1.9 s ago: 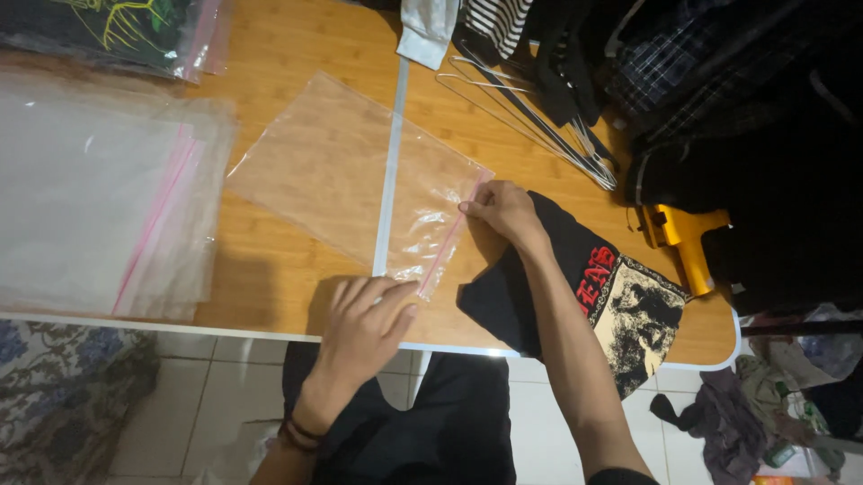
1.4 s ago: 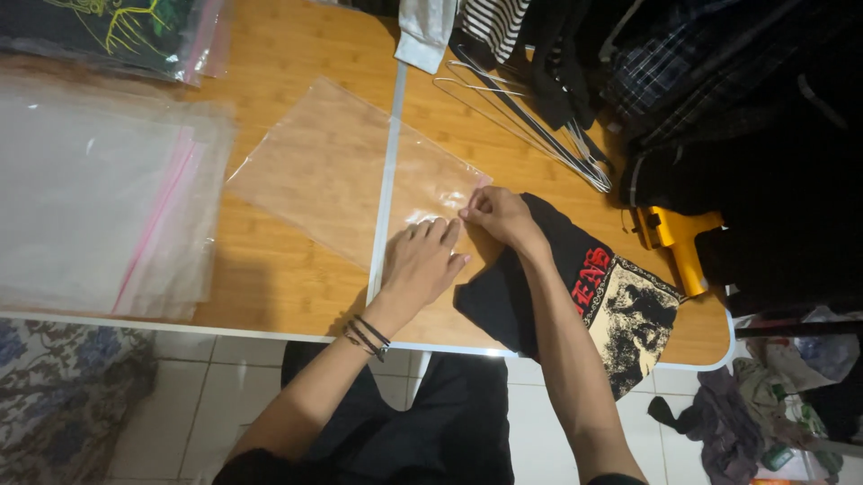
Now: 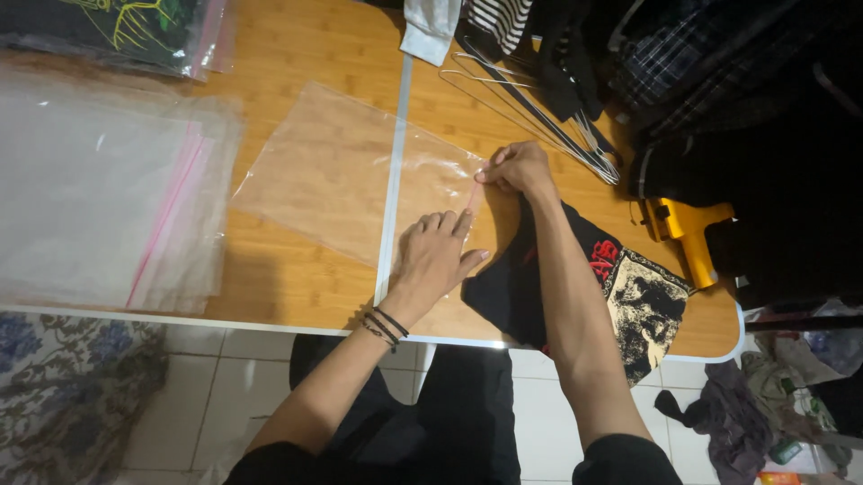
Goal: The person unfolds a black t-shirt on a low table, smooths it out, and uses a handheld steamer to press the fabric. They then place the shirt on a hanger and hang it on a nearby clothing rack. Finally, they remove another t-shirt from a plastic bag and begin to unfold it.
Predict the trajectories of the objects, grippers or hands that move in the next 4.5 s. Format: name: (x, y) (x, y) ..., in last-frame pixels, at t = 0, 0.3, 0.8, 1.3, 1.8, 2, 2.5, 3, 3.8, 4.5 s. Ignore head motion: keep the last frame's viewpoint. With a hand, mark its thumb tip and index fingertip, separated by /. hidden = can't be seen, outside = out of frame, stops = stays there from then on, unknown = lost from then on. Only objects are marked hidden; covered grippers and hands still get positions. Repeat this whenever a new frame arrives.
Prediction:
clear plastic bag with pink zip strip: (357, 178) (358, 180) (363, 183) (366, 183) (370, 190) (369, 189) (364, 188) (341, 228) outside outside
left hand: (485, 256)/(468, 209) (486, 256)/(467, 210) (486, 257)/(468, 212) (487, 256)/(470, 214) (426, 224)/(423, 198) (341, 218)/(319, 185) (285, 174)/(245, 129) (207, 144)/(216, 124) outside outside
right hand: (480, 175)/(498, 165) (482, 170)/(499, 162) (484, 164)/(502, 157) (487, 161)/(501, 159) (475, 172)/(488, 169) (476, 176)/(489, 171) (438, 138)/(451, 129) (457, 150)/(454, 139) (121, 126)/(107, 121) (117, 130)/(100, 109)

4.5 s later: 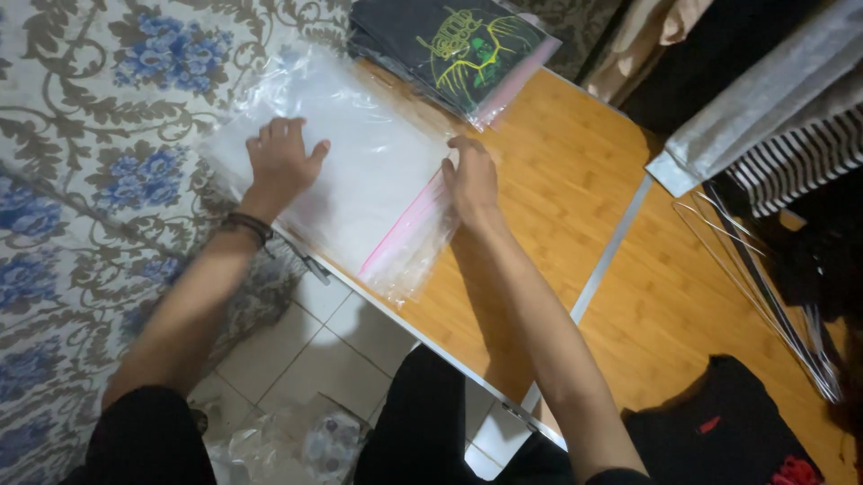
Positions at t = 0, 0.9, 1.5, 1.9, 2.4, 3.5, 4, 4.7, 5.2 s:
clear plastic bag with pink zip strip: (337, 168) (388, 179) stops
black t-shirt with red and cream print: (728, 438) outside (624, 395) (611, 374) (621, 388) (610, 414) (632, 429) (647, 455) (629, 438)
left hand: (324, 147)/(302, 120) (604, 454)/(611, 416) (532, 353)/(531, 324) (530, 337)/(519, 307) (595, 381)/(592, 344) (668, 354)/(663, 349) outside (556, 354)/(567, 322) (515, 325)/(525, 307)
right hand: (451, 164)/(454, 145) outside/(640, 478) (530, 407)/(552, 371) (583, 374)/(612, 347) (594, 369)/(610, 349) outside outside outside outside

